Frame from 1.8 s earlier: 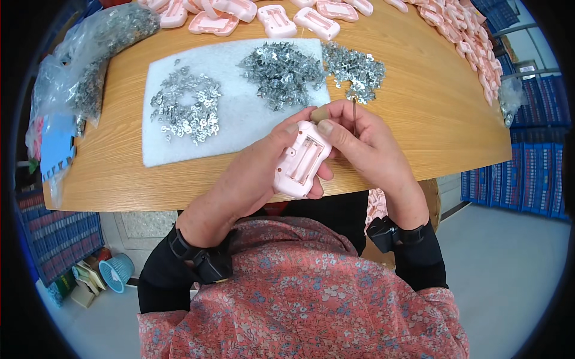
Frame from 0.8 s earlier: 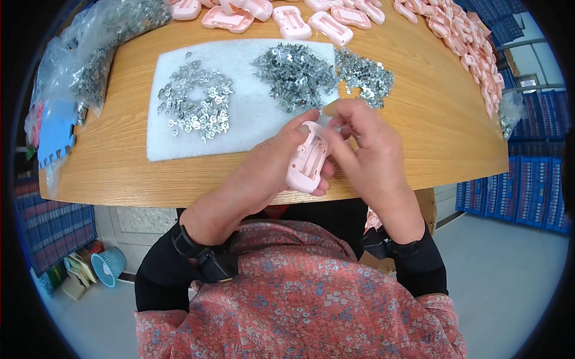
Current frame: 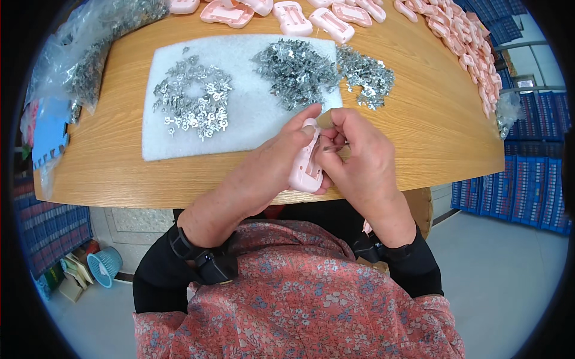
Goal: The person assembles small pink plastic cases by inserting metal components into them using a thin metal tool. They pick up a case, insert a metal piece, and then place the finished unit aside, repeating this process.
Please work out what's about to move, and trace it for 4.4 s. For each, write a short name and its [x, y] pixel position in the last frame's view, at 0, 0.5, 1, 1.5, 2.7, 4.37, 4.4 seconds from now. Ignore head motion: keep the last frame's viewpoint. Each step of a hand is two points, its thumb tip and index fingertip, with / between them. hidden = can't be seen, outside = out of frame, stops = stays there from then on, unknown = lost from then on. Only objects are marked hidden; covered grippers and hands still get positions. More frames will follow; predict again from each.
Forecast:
pink plastic case: [306, 160] [309, 160] [308, 157] [313, 161] [258, 176] [254, 161] [255, 162]
thin metal tool: [333, 146] [328, 126] [366, 114] [364, 125] [386, 133] [315, 129] [316, 131]
left hand: [307, 130]/[318, 113] [311, 127]/[328, 121] [299, 124]/[316, 116] [308, 149]/[320, 125] [266, 141]/[292, 143] [238, 130]/[263, 113] [239, 130]/[264, 113]
right hand: [324, 140]/[330, 125] [328, 132]/[329, 117] [344, 119]/[347, 99] [333, 141]/[332, 124] [359, 127]/[362, 119] [277, 135]/[285, 123] [278, 136]/[286, 124]

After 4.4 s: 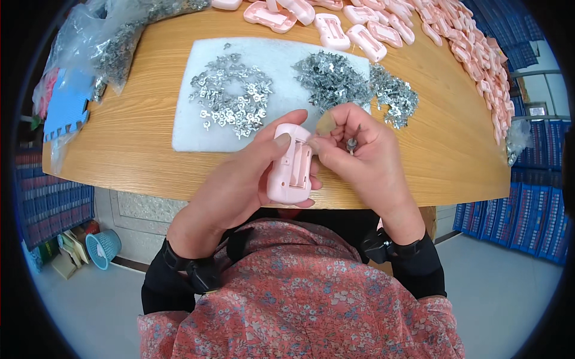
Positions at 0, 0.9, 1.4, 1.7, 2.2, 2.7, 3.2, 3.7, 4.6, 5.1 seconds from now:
pink plastic case: [290, 165] [298, 171] [280, 162] [279, 169] [290, 165] [341, 147] [346, 191] [319, 165] [326, 172] [323, 168]
thin metal tool: [351, 144] [358, 132] [375, 139] [354, 139] [375, 152] [355, 206] [397, 188] [397, 149] [365, 166] [385, 161]
small metal contact plate: hidden hidden hidden hidden hidden hidden hidden [392, 137] [343, 154] [334, 150]
left hand: [283, 134]/[301, 120] [291, 157]/[302, 127] [291, 135]/[313, 140] [282, 143]/[313, 149] [294, 132]/[336, 138] [332, 125]/[348, 121] [373, 162]/[371, 162] [320, 117]/[350, 141] [328, 134]/[346, 153] [321, 129]/[343, 139]
right hand: [316, 144]/[324, 134] [318, 152]/[315, 134] [328, 144]/[319, 127] [313, 155]/[309, 137] [334, 160]/[334, 133] [337, 177]/[365, 145] [372, 187]/[375, 157] [390, 143]/[396, 135] [355, 162]/[360, 150] [355, 153]/[362, 147]

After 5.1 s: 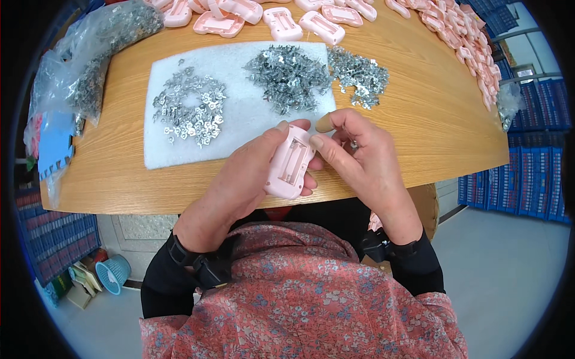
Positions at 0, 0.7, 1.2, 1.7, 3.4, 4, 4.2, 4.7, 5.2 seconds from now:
pink plastic case: [290, 162] [304, 174] [297, 168] [265, 158] [390, 212] hidden hidden hidden hidden
pink plastic case: [240, 8] [240, 8] [240, 8] [240, 8] [240, 8] [240, 8] [240, 8] [248, 4] [215, 61]
thin metal tool: [352, 144] [348, 133] [364, 124] [343, 128] [439, 207] hidden hidden hidden [414, 179]
left hand: [280, 124]/[309, 129] [295, 157]/[309, 134] [286, 147]/[304, 128] [271, 132]/[301, 132] [384, 227]/[380, 200] [324, 146]/[317, 125] [246, 26]/[246, 14] [237, 14]/outside [237, 80]/[237, 33]
right hand: [318, 142]/[326, 135] [313, 150]/[318, 146] [326, 129]/[320, 126] [299, 142]/[295, 125] [416, 206]/[405, 200] [437, 211]/[437, 206] [430, 199]/[429, 197] [429, 188]/[424, 186] [394, 165]/[395, 159]

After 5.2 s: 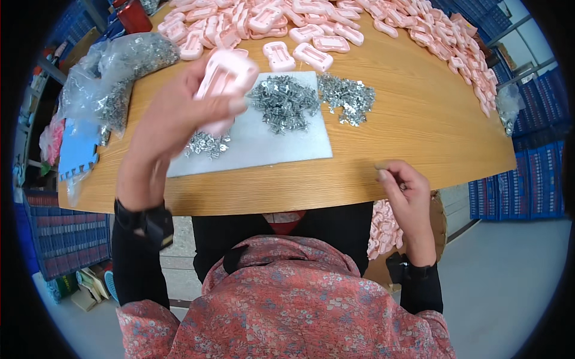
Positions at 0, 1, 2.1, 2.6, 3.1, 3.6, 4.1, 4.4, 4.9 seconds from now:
pink plastic case: [223, 90] [249, 154] [210, 158] [216, 167] [214, 167] [194, 158] [148, 226] [208, 250] [174, 230]
thin metal tool: [402, 185] [301, 128] [290, 194] [280, 196] [271, 205] [279, 195] [320, 190] [288, 236] [304, 217]
left hand: [238, 104]/[239, 68] [260, 149]/[261, 120] [216, 147]/[221, 127] [225, 158]/[230, 137] [227, 155]/[233, 135] [198, 145]/[209, 125] [167, 228]/[168, 208] [213, 255]/[218, 240] [195, 233]/[194, 210]
right hand: [382, 173]/[383, 168] [295, 133]/[292, 114] [290, 172]/[287, 166] [280, 185]/[281, 179] [271, 191]/[272, 183] [274, 182]/[272, 175] [291, 190]/[293, 183] [263, 227]/[263, 222] [275, 221]/[276, 213]

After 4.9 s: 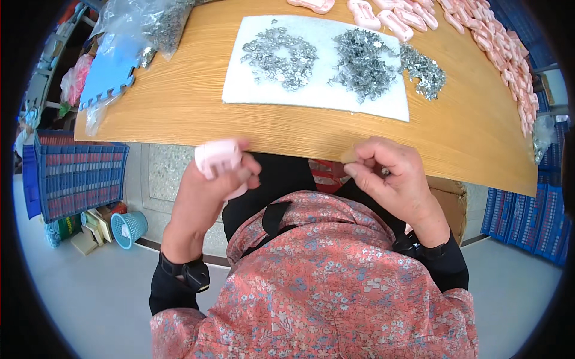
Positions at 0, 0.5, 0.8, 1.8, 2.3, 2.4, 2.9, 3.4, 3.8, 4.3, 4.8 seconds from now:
pink plastic case: [222, 166] [335, 106] [346, 100] [356, 95] [355, 96] [355, 97] [357, 86] [365, 71] [346, 82] [359, 106] [361, 109]
thin metal tool: [385, 171] [407, 142] [412, 135] [421, 119] [416, 110] [413, 109] [417, 101] [422, 93] [438, 105] [407, 100] [399, 109]
small metal spring contact: hidden hidden [376, 104] [386, 97] [380, 106] [379, 107] [400, 97] [390, 108] [398, 104] [369, 84] [369, 88]
left hand: [247, 173]/[249, 146] [362, 100]/[358, 81] [374, 94]/[369, 78] [384, 96]/[377, 79] [380, 103]/[375, 84] [378, 106]/[374, 85] [372, 63]/[380, 69] [335, 30]/[365, 39] [317, 34]/[370, 56] [343, 57]/[379, 79] [350, 61]/[380, 89]
right hand: [351, 171]/[355, 162] [376, 122]/[387, 109] [384, 114]/[394, 107] [392, 103]/[402, 102] [390, 108]/[389, 106] [389, 109]/[388, 107] [405, 98]/[398, 96] [395, 103]/[386, 106] [405, 105]/[402, 102] [383, 90]/[387, 80] [382, 95]/[390, 87]

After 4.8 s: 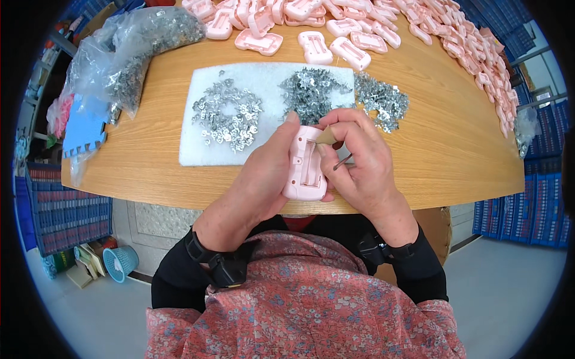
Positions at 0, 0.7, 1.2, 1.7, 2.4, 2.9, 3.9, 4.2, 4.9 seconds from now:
pink plastic case: [306, 163] [316, 173] [312, 168] [289, 163] [268, 161] [197, 152] [211, 158] [234, 155] [253, 159]
thin metal tool: [343, 162] [359, 140] [380, 142] [357, 150] [406, 157] [348, 162] [288, 130] [292, 144] [306, 141]
small metal spring contact: [312, 143] [321, 155] hidden hidden hidden hidden hidden hidden hidden
small metal contact plate: hidden hidden hidden hidden hidden hidden [256, 137] [259, 151] [267, 140]
left hand: [292, 115]/[326, 138] [306, 131]/[328, 141] [308, 143]/[324, 136] [297, 138]/[325, 147] [268, 135]/[315, 142] [183, 129]/[203, 110] [217, 148]/[231, 124] [243, 149]/[258, 122] [227, 127]/[271, 123]
right hand: [325, 148]/[331, 140] [328, 147]/[322, 141] [343, 142]/[336, 135] [320, 153]/[320, 140] [372, 152]/[373, 148] [328, 160]/[329, 151] [263, 142]/[264, 132] [265, 156]/[266, 144] [276, 145]/[277, 137]

